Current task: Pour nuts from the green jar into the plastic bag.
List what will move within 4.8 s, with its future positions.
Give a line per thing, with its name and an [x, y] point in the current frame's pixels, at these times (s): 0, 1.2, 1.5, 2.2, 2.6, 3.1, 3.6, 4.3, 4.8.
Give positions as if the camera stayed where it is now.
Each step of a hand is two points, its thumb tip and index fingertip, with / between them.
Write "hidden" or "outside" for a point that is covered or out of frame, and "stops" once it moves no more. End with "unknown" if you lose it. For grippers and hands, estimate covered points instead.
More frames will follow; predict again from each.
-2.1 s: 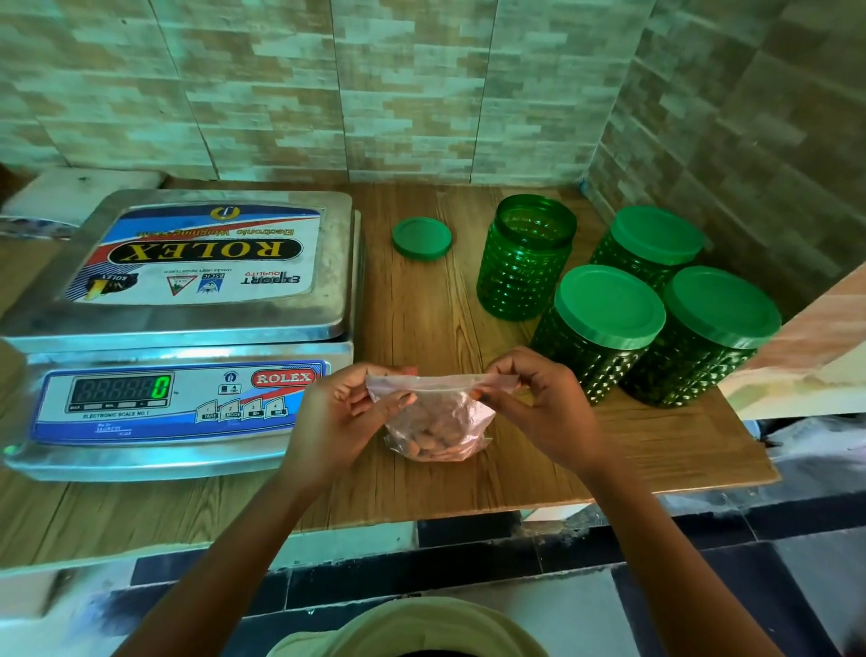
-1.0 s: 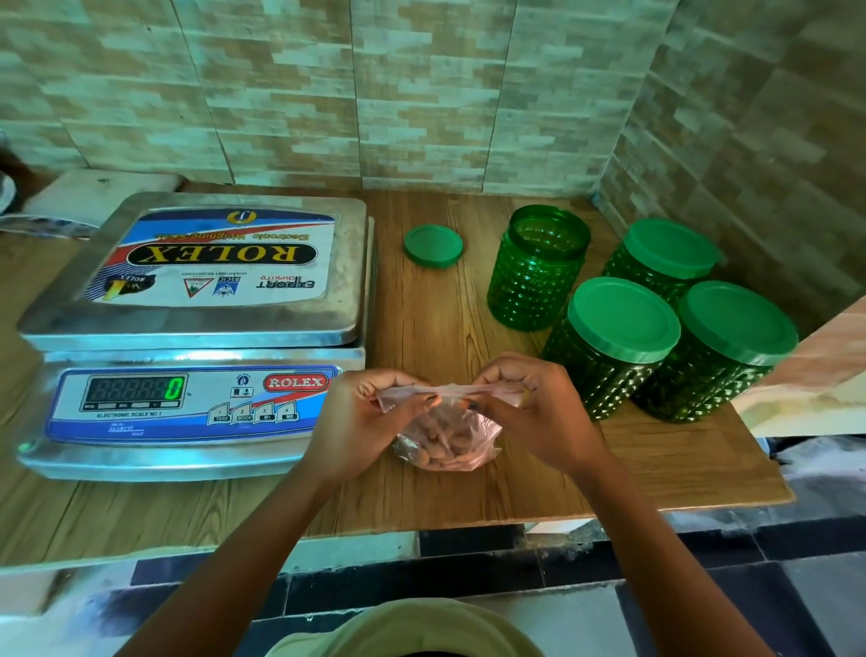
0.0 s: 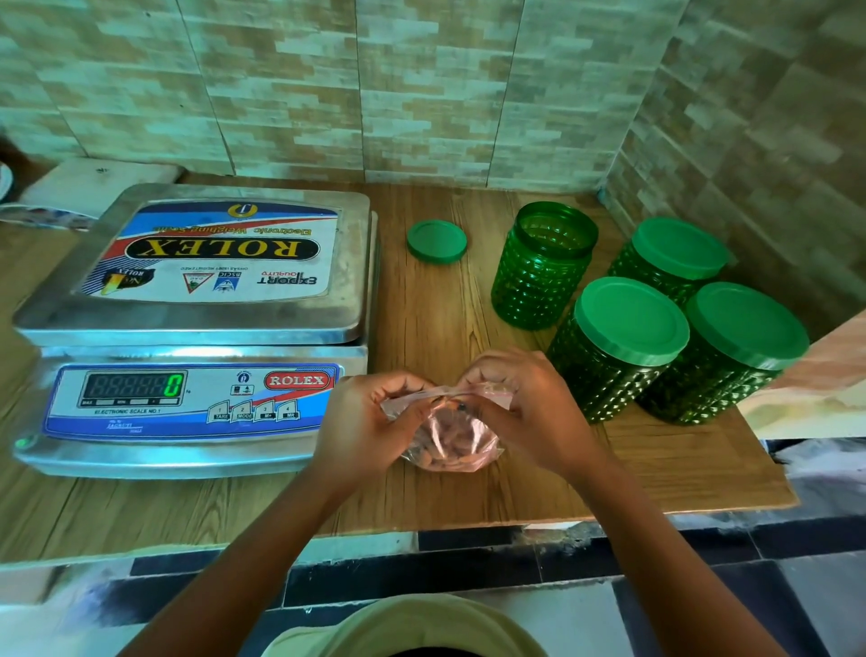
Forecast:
clear zip bag of almonds: [452, 431] [468, 431] [469, 432] [449, 425] [452, 422] [466, 375] [276, 236] [231, 241] [221, 240]
left hand: [442, 397]/[444, 384] [471, 396]/[470, 390] [464, 392]/[459, 391] [379, 392]/[376, 389] [438, 483]/[417, 397] [444, 434]/[426, 385] [235, 263]/[220, 231] [162, 242]/[166, 205] [114, 278]/[143, 243]
right hand: [460, 398]/[451, 392] [496, 396]/[492, 389] [504, 399]/[501, 398] [505, 392]/[503, 392] [456, 482]/[464, 408] [470, 449]/[473, 398] [257, 268]/[287, 217] [232, 232]/[231, 216] [237, 254]/[237, 237]

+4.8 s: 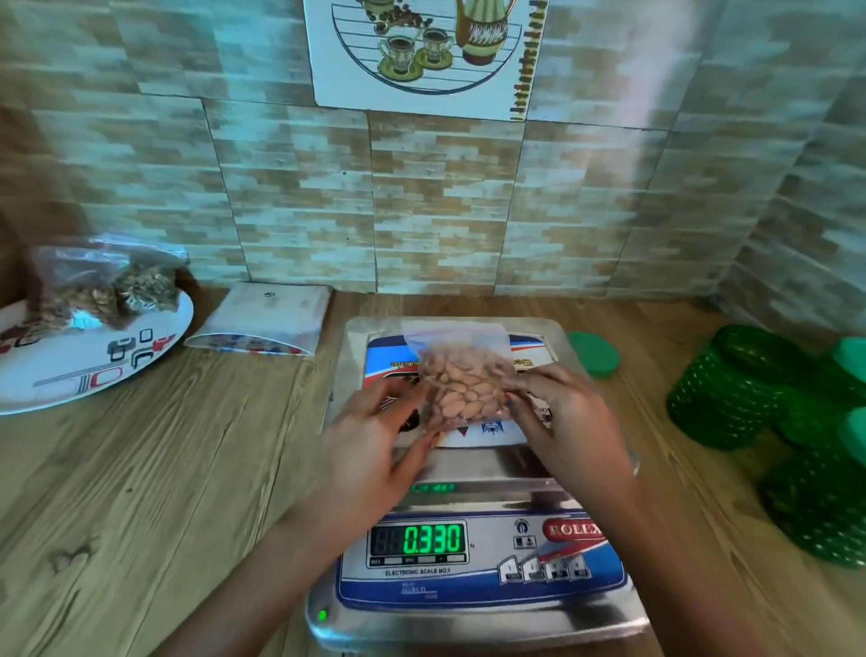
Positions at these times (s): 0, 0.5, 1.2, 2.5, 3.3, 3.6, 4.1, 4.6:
left hand: [433, 431]/[428, 389] [285, 555]/[275, 507] [295, 624]/[275, 566] [292, 607]/[278, 559] [293, 618]/[278, 577] [293, 614]/[279, 574] [258, 460]/[270, 433] [406, 318]/[431, 334]
right hand: [509, 396]/[502, 377] [657, 492]/[658, 465] [651, 573]/[649, 547] [639, 561]/[641, 514] [641, 561]/[641, 525] [689, 573]/[682, 539] [639, 429]/[636, 399] [519, 376]/[524, 342]

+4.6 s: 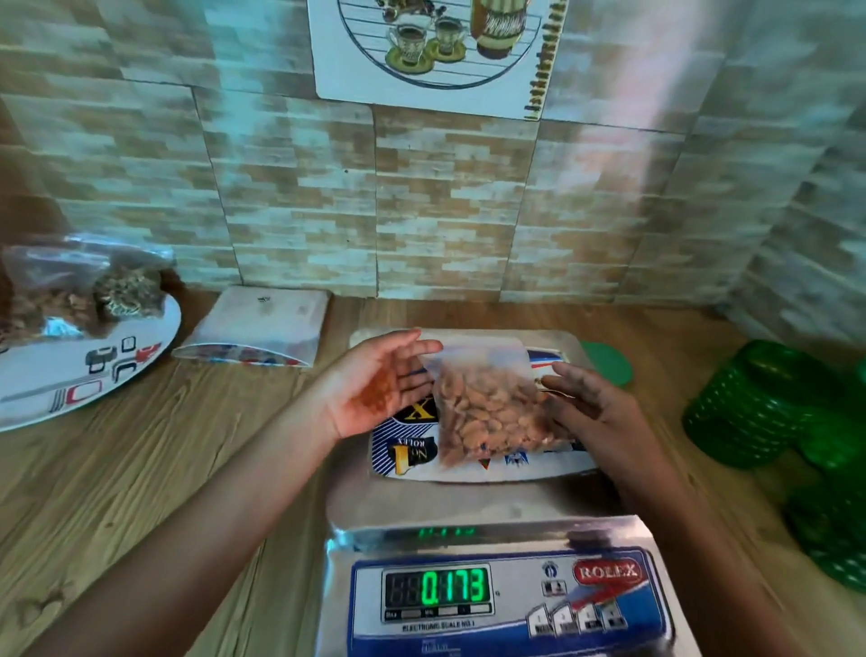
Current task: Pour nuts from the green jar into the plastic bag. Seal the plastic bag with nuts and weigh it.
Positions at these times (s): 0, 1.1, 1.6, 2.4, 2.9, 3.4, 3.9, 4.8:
clear zip bag of almonds: [491, 404] [414, 412] [109, 420] outside [6, 314] [9, 319] [1, 317] outside
left hand: [421, 338]/[446, 354] [374, 495]/[352, 399] [52, 482]/[37, 400] outside outside outside outside [14, 362]/[6, 330]
right hand: [543, 401]/[547, 362] [411, 498]/[419, 417] [5, 485]/[118, 404] outside [29, 321]/[12, 262] [16, 315]/[13, 264] [19, 316]/[37, 261] [70, 363]/[80, 325]

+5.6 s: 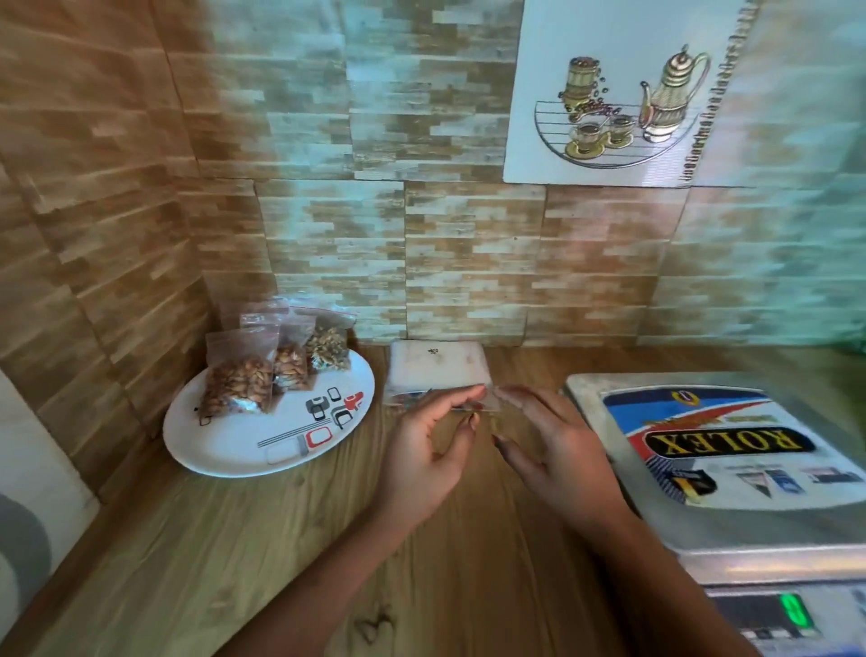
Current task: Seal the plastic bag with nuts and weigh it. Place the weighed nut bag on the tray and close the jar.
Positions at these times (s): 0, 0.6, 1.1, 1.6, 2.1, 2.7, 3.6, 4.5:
round green jar lid: hidden [784, 405] [784, 405] [784, 405] [784, 405] [775, 406] outside outside
left hand: [475, 418]/[490, 383] [690, 425]/[710, 388] [758, 445]/[786, 408] outside outside [811, 433]/[756, 378] outside outside
right hand: [496, 438]/[492, 386] [721, 443]/[699, 394] [775, 467]/[763, 413] outside outside outside outside outside

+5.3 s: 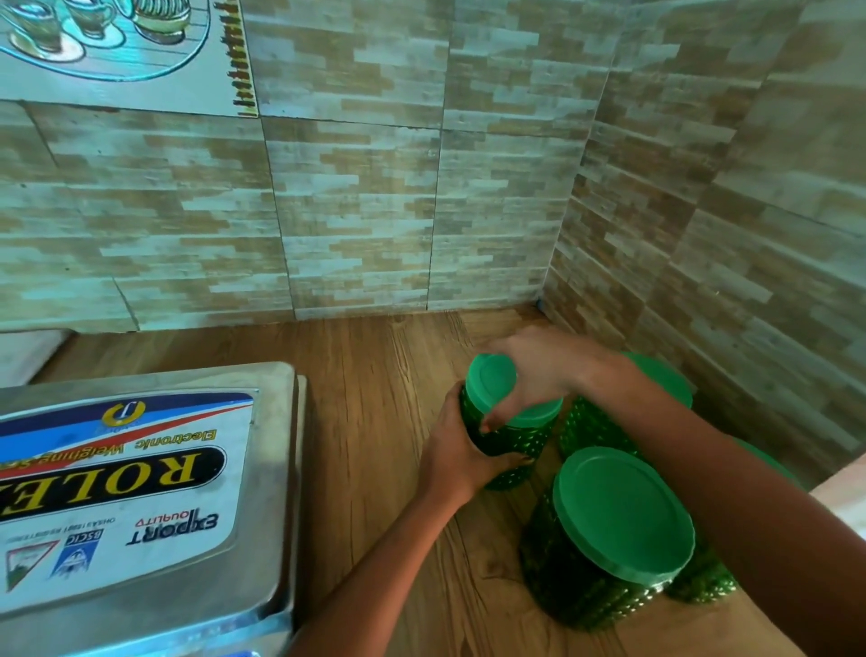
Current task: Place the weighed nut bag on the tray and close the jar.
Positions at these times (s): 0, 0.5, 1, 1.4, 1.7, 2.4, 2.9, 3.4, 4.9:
round green jar lid: [513, 389] [509, 392] [511, 390] [512, 385] [513, 386] [511, 390] [509, 389] [509, 382] [540, 391]
green textured jar: [507, 438] [506, 439] [506, 438] [504, 434] [504, 435] [502, 435] [504, 437] [502, 426] [533, 438]
green textured jar with lid: [622, 409] [622, 409] [622, 409] [622, 409] [622, 409] [622, 409] [622, 409] [622, 409] [625, 360]
left hand: [535, 459]/[479, 383] [534, 459]/[478, 382] [533, 456]/[480, 380] [536, 455]/[476, 381] [536, 456]/[476, 382] [536, 455]/[476, 382] [532, 454]/[472, 382] [536, 444]/[468, 379] [546, 468]/[521, 389]
right hand: [481, 425]/[480, 348] [509, 438]/[465, 350] [502, 436]/[480, 355] [464, 372]/[547, 380] [472, 388]/[517, 380] [507, 446]/[481, 351] [490, 436]/[475, 346] [489, 426]/[475, 338] [595, 370]/[579, 304]

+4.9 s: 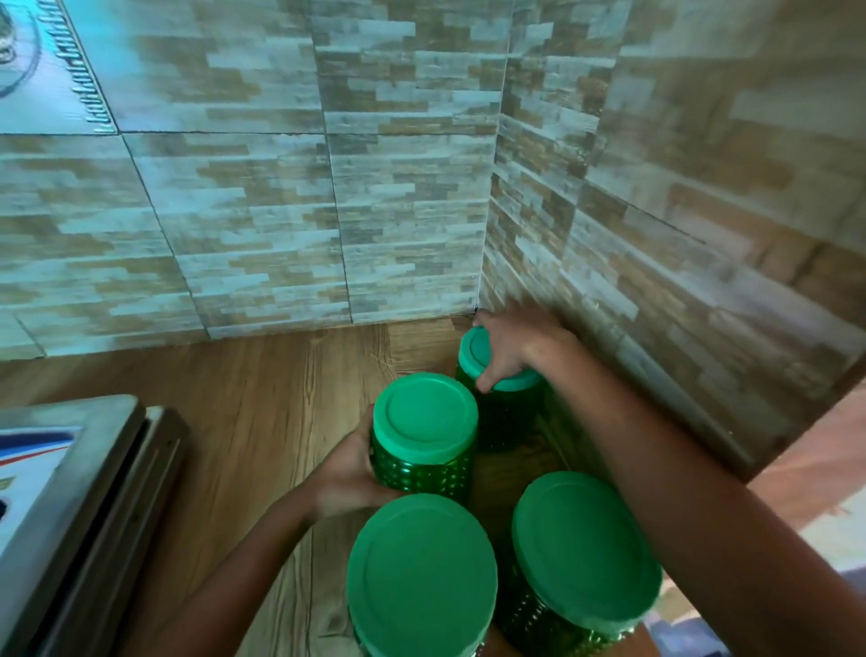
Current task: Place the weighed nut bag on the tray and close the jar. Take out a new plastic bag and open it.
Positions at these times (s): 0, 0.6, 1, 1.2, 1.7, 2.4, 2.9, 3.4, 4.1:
round green jar lid: [425, 416] hidden hidden hidden [410, 431] [410, 431] [410, 431] hidden hidden
green textured jar: [422, 467] hidden hidden hidden [401, 477] [401, 477] [401, 477] hidden hidden
green textured jar with lid: [502, 383] [514, 442] [514, 440] [513, 441] [492, 463] [492, 463] hidden hidden hidden
right hand: [477, 393]/[474, 317] [466, 453]/[508, 366] [464, 450]/[512, 365] [468, 465]/[515, 362] [432, 446]/[455, 377] outside outside outside outside

